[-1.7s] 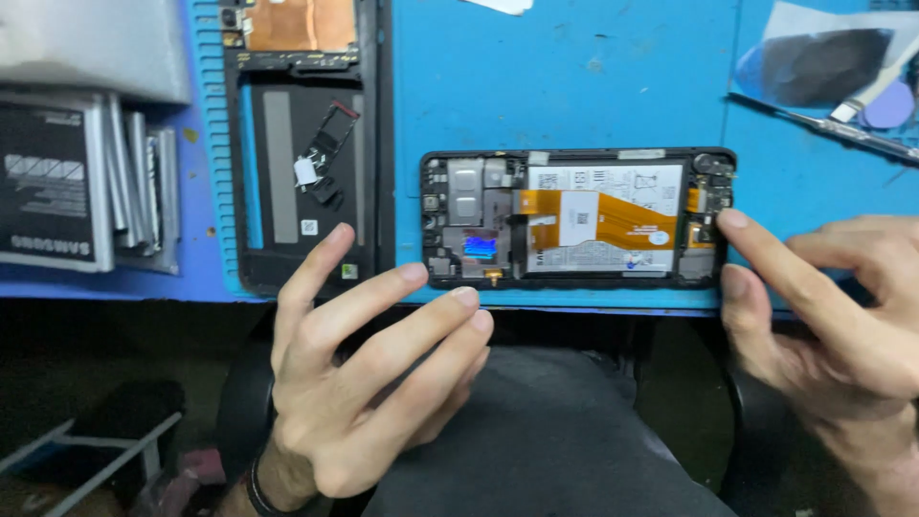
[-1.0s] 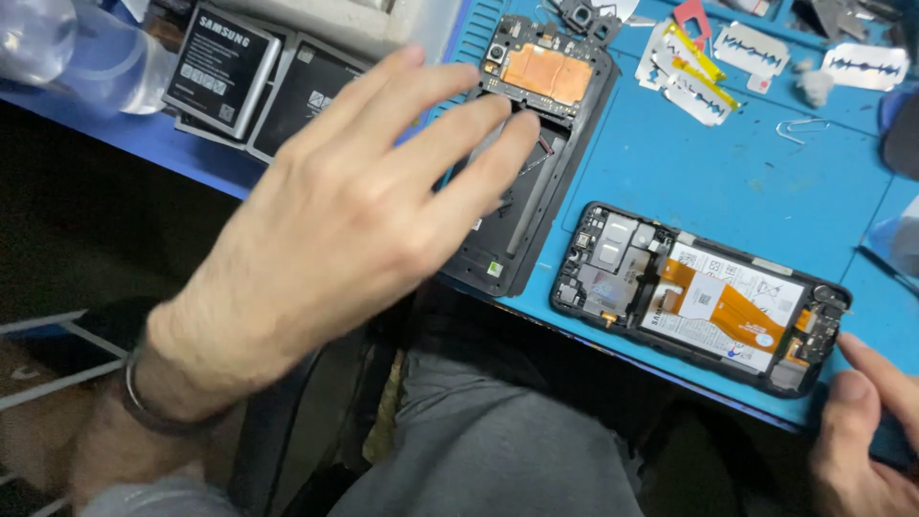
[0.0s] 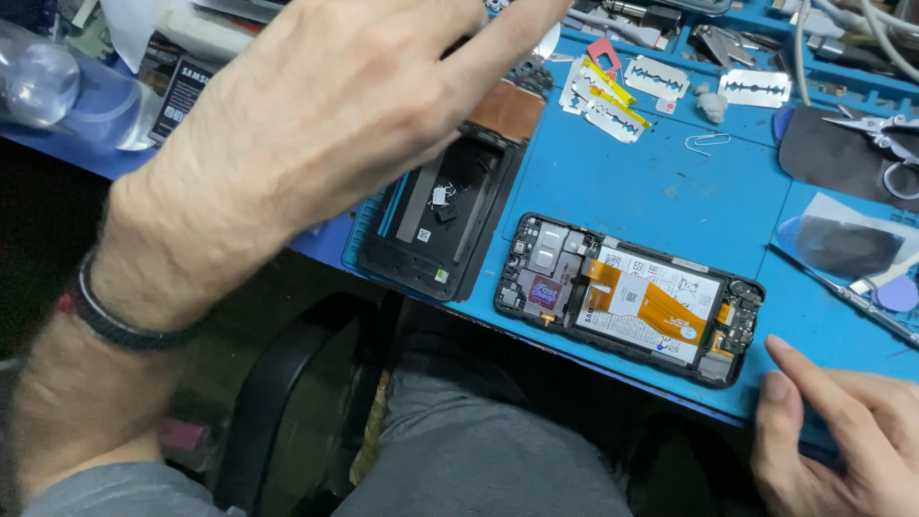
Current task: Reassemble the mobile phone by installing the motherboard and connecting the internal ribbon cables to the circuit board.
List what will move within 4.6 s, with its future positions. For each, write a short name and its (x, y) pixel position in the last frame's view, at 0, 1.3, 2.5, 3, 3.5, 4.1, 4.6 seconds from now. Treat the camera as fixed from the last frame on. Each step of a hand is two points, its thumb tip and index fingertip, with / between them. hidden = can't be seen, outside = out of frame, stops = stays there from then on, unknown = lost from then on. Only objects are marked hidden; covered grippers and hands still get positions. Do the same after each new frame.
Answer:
phone motherboard with copper shielding: (505, 103) (711, 238) (717, 224) (721, 219) (721, 218) (726, 225) (708, 211)
left hand: (437, 58)/outside (749, 272)/(745, 78) (749, 267)/(724, 74) (750, 261)/(734, 80) (754, 266)/(747, 91) (779, 275)/(785, 101) (757, 252)/(763, 100)
right hand: (786, 374)/(790, 337) (758, 263)/(828, 215) (803, 231)/(844, 186) (826, 237)/(845, 196) (796, 244)/(834, 200) (788, 237)/(843, 196) (723, 259)/(749, 228)

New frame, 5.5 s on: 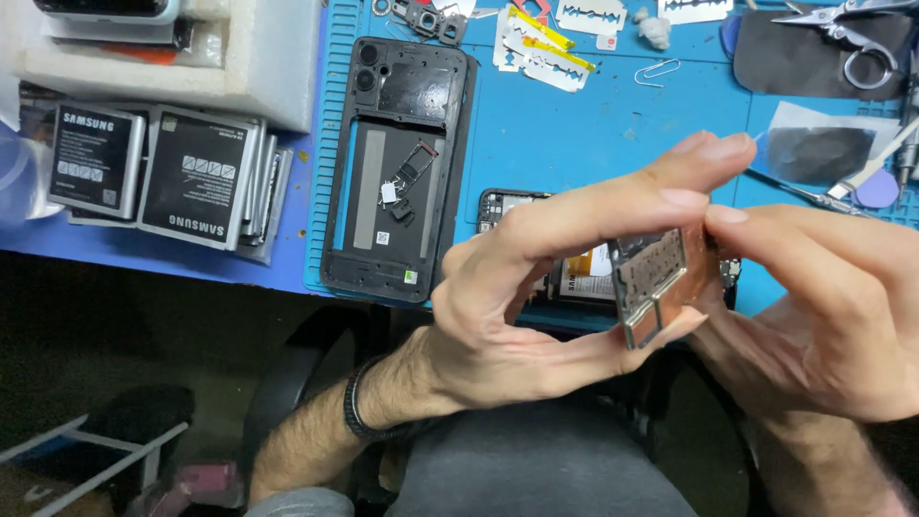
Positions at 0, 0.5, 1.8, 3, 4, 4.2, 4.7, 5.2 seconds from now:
phone motherboard with copper shielding: (663, 277) (717, 183) (686, 172) (683, 169) (684, 160) (681, 166) (744, 241) (682, 334)
left hand: (685, 321)/(652, 178) (686, 259)/(664, 103) (648, 228)/(631, 93) (651, 241)/(611, 109) (649, 237)/(605, 111) (644, 237)/(608, 108) (633, 251)/(660, 182) (640, 275)/(676, 245)
right hand: (664, 263)/(733, 217) (743, 219)/(710, 215) (749, 229)/(715, 186) (701, 260)/(752, 183) (708, 242)/(789, 192) (793, 228)/(773, 191) (716, 245)/(747, 215) (728, 336)/(687, 279)

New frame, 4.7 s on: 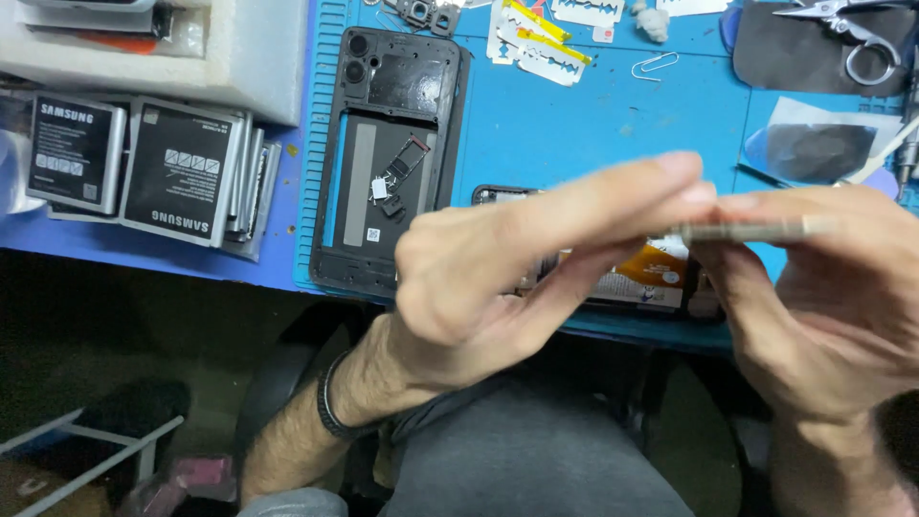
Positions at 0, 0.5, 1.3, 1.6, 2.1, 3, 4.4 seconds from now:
phone motherboard with copper shielding: (740, 230) (676, 325) (677, 319) (682, 317) (816, 139) (466, 230) (493, 256)
left hand: (627, 240)/(655, 169) (633, 263)/(670, 233) (648, 253)/(680, 238) (662, 247)/(690, 235) (511, 186)/(425, 105) (498, 305)/(481, 123) (507, 321)/(528, 163)
right hand: (712, 236)/(743, 204) (723, 328)/(683, 271) (724, 324)/(685, 269) (680, 268)/(647, 230) (788, 195)/(759, 181) (772, 205)/(786, 170) (596, 172)/(591, 155)

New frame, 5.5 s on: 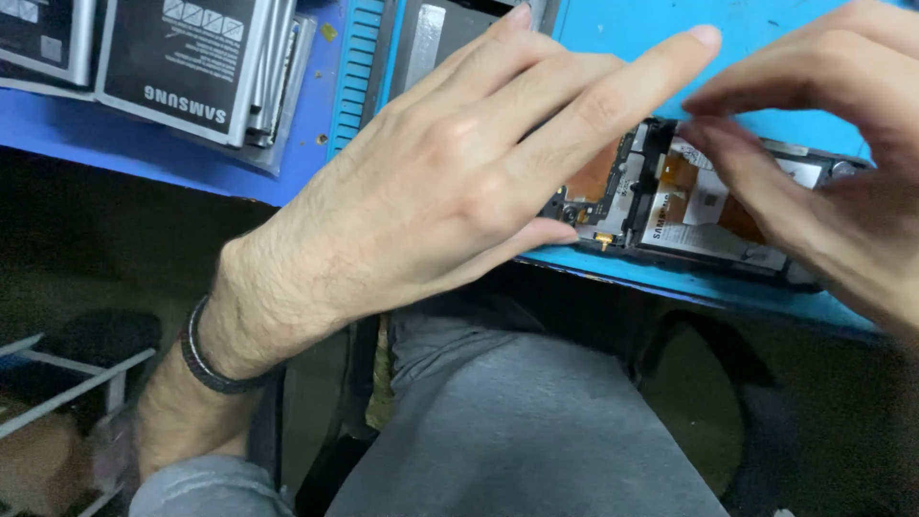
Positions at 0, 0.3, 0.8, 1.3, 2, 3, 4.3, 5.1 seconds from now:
phone motherboard with copper shielding: (586, 180) (595, 181) (592, 180) (594, 189) (601, 180) (604, 194) (599, 167) (605, 177)
left hand: (576, 256)/(682, 46) (594, 237)/(684, 52) (586, 239)/(679, 42) (569, 240)/(677, 85) (587, 189)/(701, 64) (591, 219)/(660, 74) (574, 239)/(549, 177) (581, 205)/(574, 197)
right hand: (708, 131)/(711, 105) (775, 184)/(776, 158) (771, 178)/(775, 167) (766, 184)/(773, 166) (751, 184)/(757, 168) (655, 271)/(636, 239) (611, 267)/(615, 222) (614, 270)/(619, 236)

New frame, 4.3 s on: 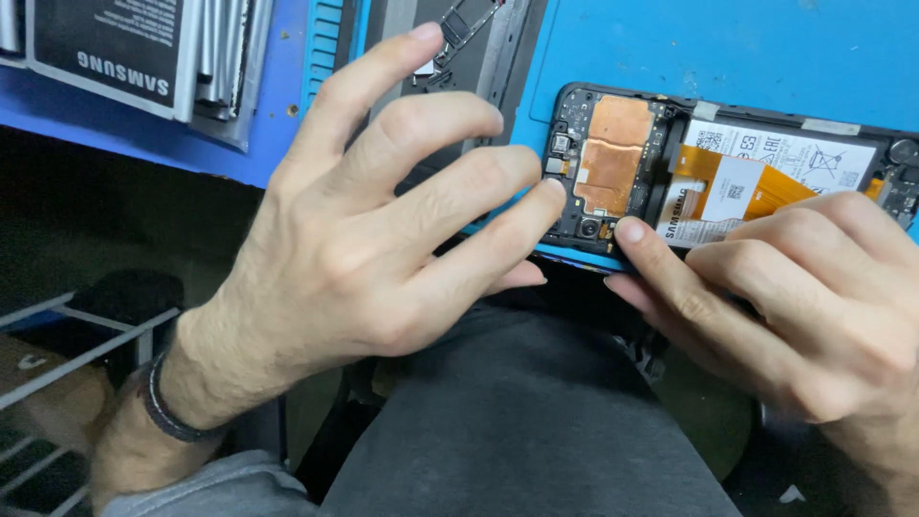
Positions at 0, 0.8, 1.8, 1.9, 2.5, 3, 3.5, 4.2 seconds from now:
phone motherboard with copper shielding: (609, 165) (614, 179) (598, 185) (597, 183) (579, 174) stops
left hand: (564, 268)/(543, 182) (581, 216)/(575, 202) (589, 91)/(537, 107) (587, 93)/(539, 105) outside/(545, 35) (577, 56)/(532, 151) (608, 157)/(546, 135) (585, 142)/(555, 124)
right hand: (619, 274)/(627, 226) (622, 279)/(630, 243) (619, 275)/(602, 221) (616, 268)/(601, 219) (612, 271)/(603, 222) (621, 274)/(609, 212) (611, 273)/(595, 211) (603, 275)/(596, 215)

